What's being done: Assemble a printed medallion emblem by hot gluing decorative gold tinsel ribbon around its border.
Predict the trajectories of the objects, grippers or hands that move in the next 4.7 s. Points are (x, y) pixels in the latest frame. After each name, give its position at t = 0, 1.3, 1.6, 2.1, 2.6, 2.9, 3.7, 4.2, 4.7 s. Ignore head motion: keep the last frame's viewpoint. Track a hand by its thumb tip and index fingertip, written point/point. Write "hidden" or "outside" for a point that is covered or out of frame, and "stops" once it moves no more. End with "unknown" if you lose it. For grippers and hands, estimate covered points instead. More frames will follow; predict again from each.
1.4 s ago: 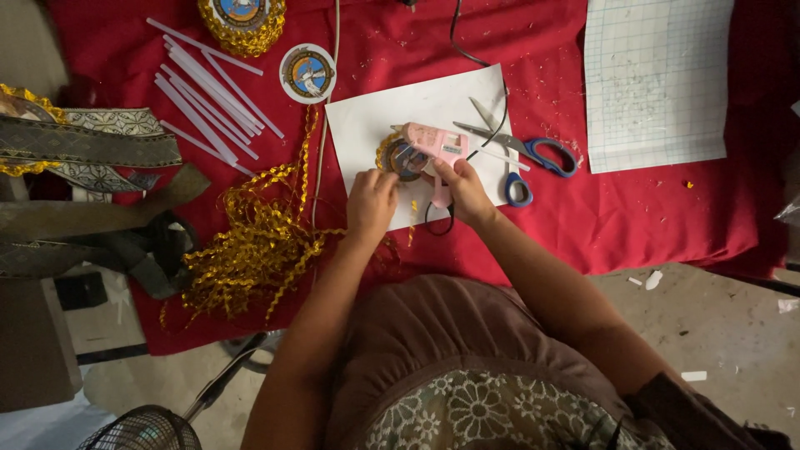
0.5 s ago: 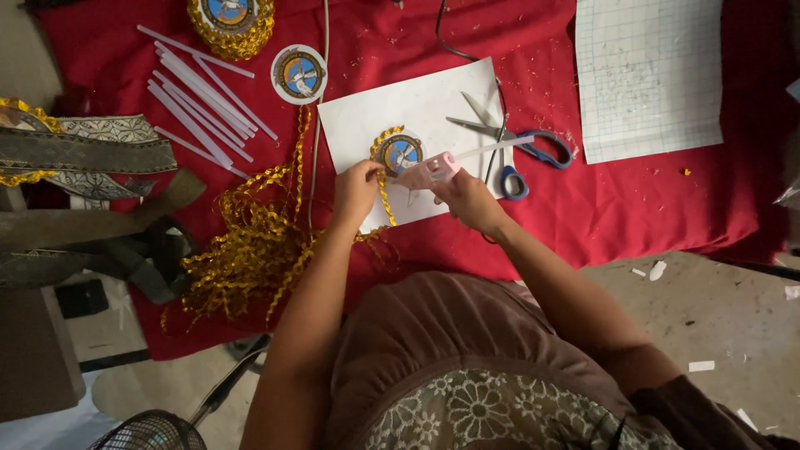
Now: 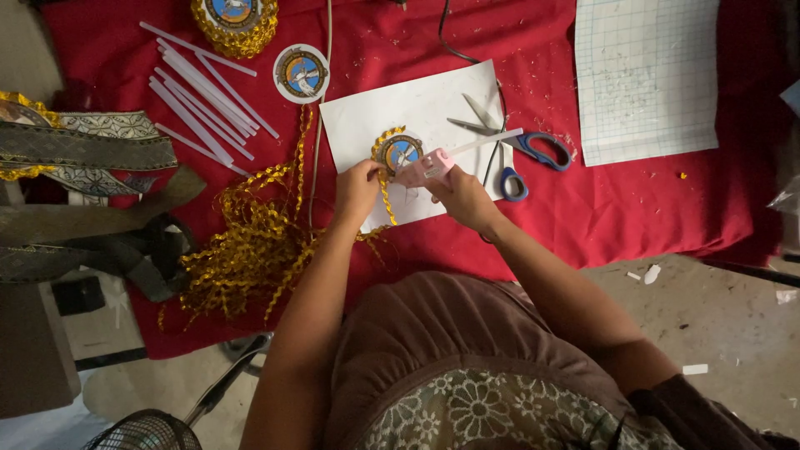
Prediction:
right hand: (429, 182)/(437, 182) (434, 180)/(445, 185) (437, 181)/(448, 186) (440, 182)/(453, 187) (438, 181)/(451, 187) (434, 182)/(447, 184) (435, 183)/(453, 185) (441, 183)/(458, 184) (432, 185)/(447, 182)

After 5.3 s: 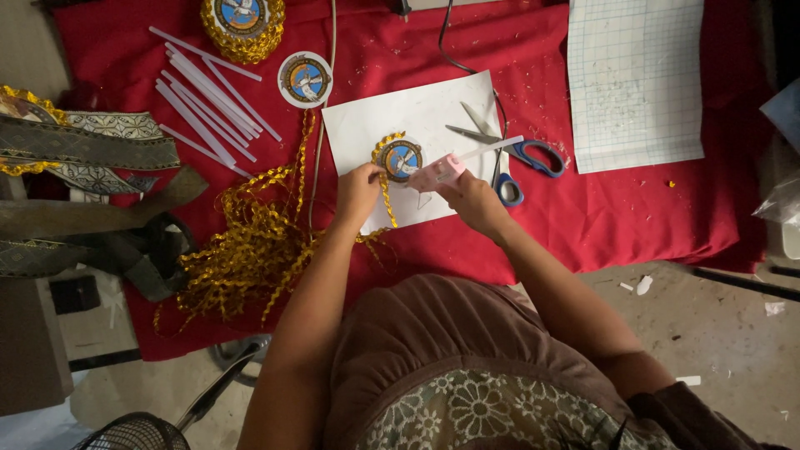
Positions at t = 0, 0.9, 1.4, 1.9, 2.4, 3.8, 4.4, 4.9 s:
pink hot glue gun: (439, 174) (438, 177) (634, 147) (628, 152) (617, 160) stops
left hand: (379, 176)/(382, 170) (380, 176)/(383, 170) (380, 178)/(381, 171) (383, 182)/(381, 175) (385, 202)/(383, 192) (389, 211)/(389, 196) stops
right hand: (440, 186)/(455, 190) (441, 195)/(465, 188) (639, 156)/(619, 148) (616, 161)/(607, 144) (391, 206)/(398, 203) (411, 195)/(415, 192) (409, 189)/(417, 188) (409, 189)/(418, 188)

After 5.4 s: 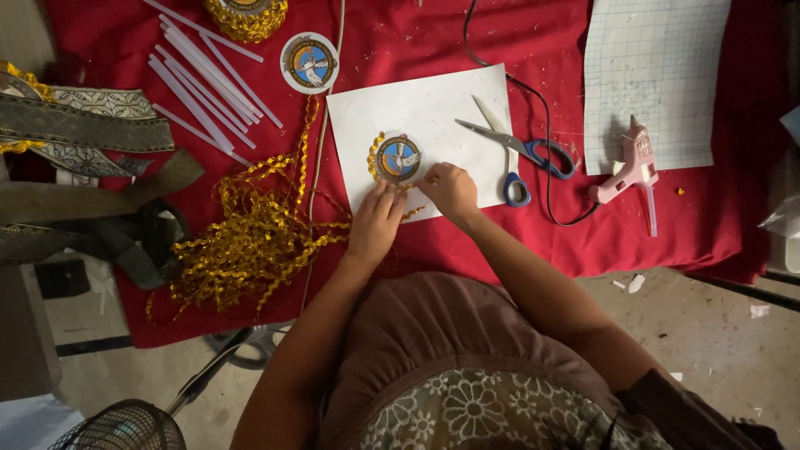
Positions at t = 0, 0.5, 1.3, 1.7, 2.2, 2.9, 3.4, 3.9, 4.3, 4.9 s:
left hand: (400, 206)/(401, 191) (405, 207)/(405, 186) (403, 204)/(405, 187) (403, 202)/(407, 183) (408, 204)/(409, 186) (406, 200)/(408, 180) (404, 201)/(409, 181) (404, 197)/(409, 176) (389, 199)/(391, 177) (389, 199)/(392, 176)
right hand: (418, 183)/(428, 182) (421, 184)/(429, 180) (417, 178)/(429, 176) (417, 177)/(431, 174) (422, 173)/(429, 168) (419, 175)/(430, 168) (423, 171)/(428, 168) (420, 173)/(430, 169) (443, 166)/(441, 164) (416, 213)/(412, 207)

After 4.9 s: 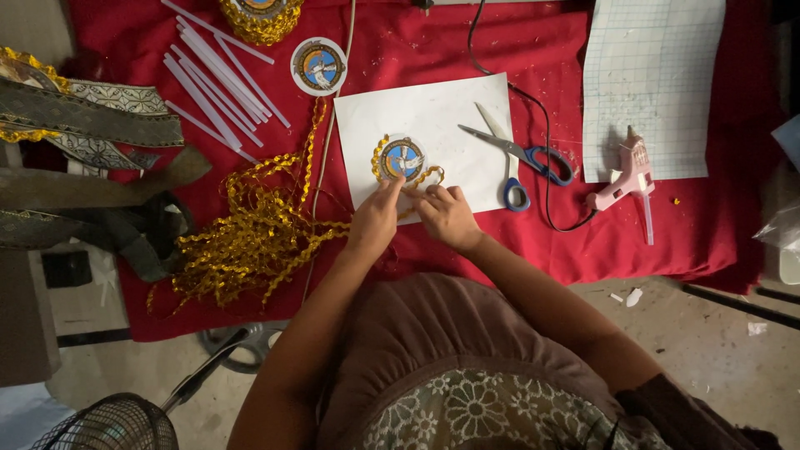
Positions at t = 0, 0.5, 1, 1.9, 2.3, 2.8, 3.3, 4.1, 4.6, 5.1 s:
left hand: (393, 197)/(398, 174) (393, 198)/(399, 176) (393, 199)/(399, 175) (398, 195)/(402, 171) (402, 191)/(407, 170) (411, 182)/(422, 173) (402, 171)/(402, 159) (399, 209)/(399, 202) (398, 210)/(399, 197) (403, 209)/(404, 190)
right hand: (420, 211)/(417, 205) (422, 213)/(417, 202) (422, 216)/(417, 206) (437, 206)/(434, 196) (435, 200)/(429, 188) (422, 187)/(428, 170) (518, 140)/(509, 144) (426, 208)/(410, 189) (431, 192)/(417, 181) (536, 144)/(533, 140)

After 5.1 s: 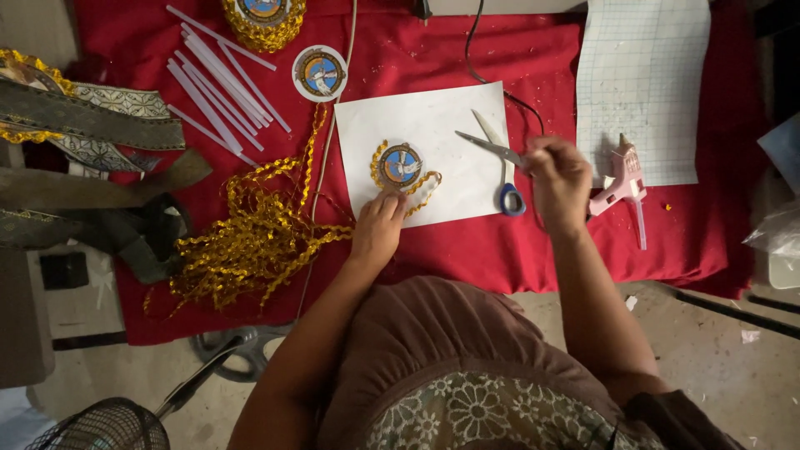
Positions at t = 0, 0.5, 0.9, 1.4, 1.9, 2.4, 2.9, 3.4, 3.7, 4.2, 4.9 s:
left hand: (401, 214)/(403, 196) (401, 204)/(406, 193) (435, 203)/(425, 173) (481, 144)/(488, 139) (379, 100)/(381, 90) (530, 166)/(535, 148) (503, 154)/(498, 151) (496, 143)/(496, 137) (485, 143)/(490, 134) (504, 158)/(505, 152) (523, 228)/(515, 220)
right hand: (533, 153)/(530, 148) (560, 150)/(558, 152) (560, 155)/(557, 156) (514, 175)/(512, 152) (627, 117)/(622, 113) (562, 171)/(548, 153) (539, 190)/(533, 172) (537, 187)/(525, 160) (565, 172)/(560, 152) (542, 189)/(530, 165) (555, 168)/(550, 184)

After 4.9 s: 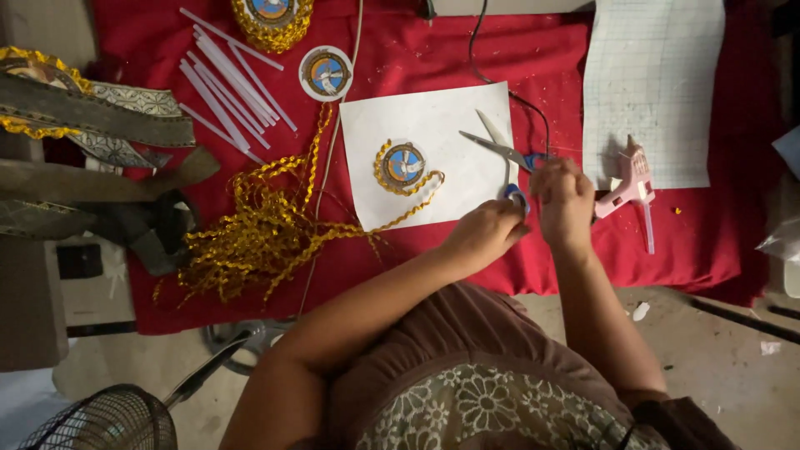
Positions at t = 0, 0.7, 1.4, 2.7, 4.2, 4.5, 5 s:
left hand: (523, 230)/(516, 222) (418, 240)/(411, 226) (411, 235)/(407, 222) (413, 230)/(407, 212) (409, 224)/(407, 208) (410, 224)/(408, 206) (409, 208)/(408, 201)
right hand: (555, 171)/(550, 186) (432, 231)/(421, 213) (420, 223)/(414, 209) (439, 204)/(426, 189) (428, 218)/(415, 203) (426, 215)/(423, 203) (504, 194)/(511, 195)

